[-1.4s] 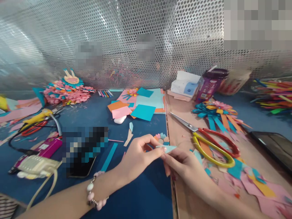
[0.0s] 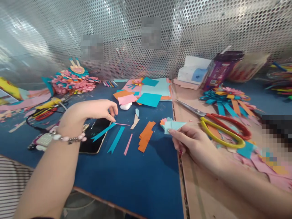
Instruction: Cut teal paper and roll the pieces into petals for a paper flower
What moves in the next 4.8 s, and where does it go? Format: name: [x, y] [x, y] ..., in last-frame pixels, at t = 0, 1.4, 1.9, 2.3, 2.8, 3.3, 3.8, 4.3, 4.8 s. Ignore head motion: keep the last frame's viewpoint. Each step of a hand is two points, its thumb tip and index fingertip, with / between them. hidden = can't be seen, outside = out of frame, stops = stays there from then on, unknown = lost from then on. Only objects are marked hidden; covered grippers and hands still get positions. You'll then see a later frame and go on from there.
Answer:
light teal folded paper: [173, 127] [172, 127] [172, 128] [172, 128] [173, 128] [173, 128] [174, 128] [177, 122] [176, 123]
teal notched paper strip: [104, 131] [108, 132] [109, 130] [109, 132] [107, 133] [111, 126] [110, 129] [110, 131] [111, 131]
left hand: [114, 121]/[116, 117] [120, 123]/[117, 119] [120, 121]/[117, 118] [118, 122]/[119, 119] [118, 123]/[120, 119] [123, 117]/[124, 117] [120, 121]/[122, 120] [119, 121]/[119, 121] [118, 122]/[118, 121]
right hand: [169, 131]/[178, 143] [170, 132]/[176, 145] [171, 131]/[175, 144] [170, 129]/[176, 144] [171, 129]/[180, 145] [169, 132]/[179, 147] [171, 133]/[178, 147] [175, 124]/[182, 137] [174, 126]/[181, 139]

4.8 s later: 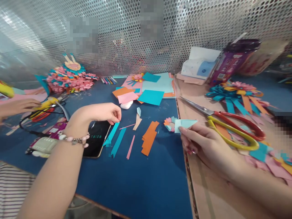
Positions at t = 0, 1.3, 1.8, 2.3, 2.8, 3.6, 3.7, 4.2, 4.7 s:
light teal folded paper: [183, 125] [180, 132] [180, 132] [178, 132] [178, 134] [178, 130] [177, 131] [175, 132] [172, 132]
thin pink paper sliver: [127, 126] [130, 127] [128, 126] [132, 130] [132, 132] [123, 154] [123, 154] hidden hidden
left hand: [119, 123]/[119, 122] [132, 129]/[129, 125] [136, 127]/[129, 122] [135, 130]/[128, 125] [135, 129]/[128, 123] [159, 132]/[151, 125] [170, 130]/[165, 126] [173, 131]/[169, 133] [175, 137]/[171, 136]
right hand: [181, 128]/[189, 143] [178, 137]/[192, 153] [177, 135]/[191, 153] [176, 138]/[190, 152] [176, 136]/[188, 151] [177, 132]/[187, 147] [175, 134]/[185, 149] [177, 134]/[182, 147] [180, 131]/[180, 141]

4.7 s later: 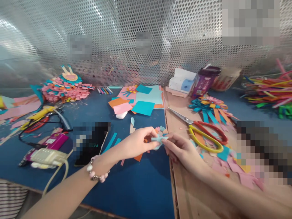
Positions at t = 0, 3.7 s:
light teal folded paper: [159, 140] [177, 165]
left hand: [161, 144]/[159, 143] [178, 177]/[169, 166]

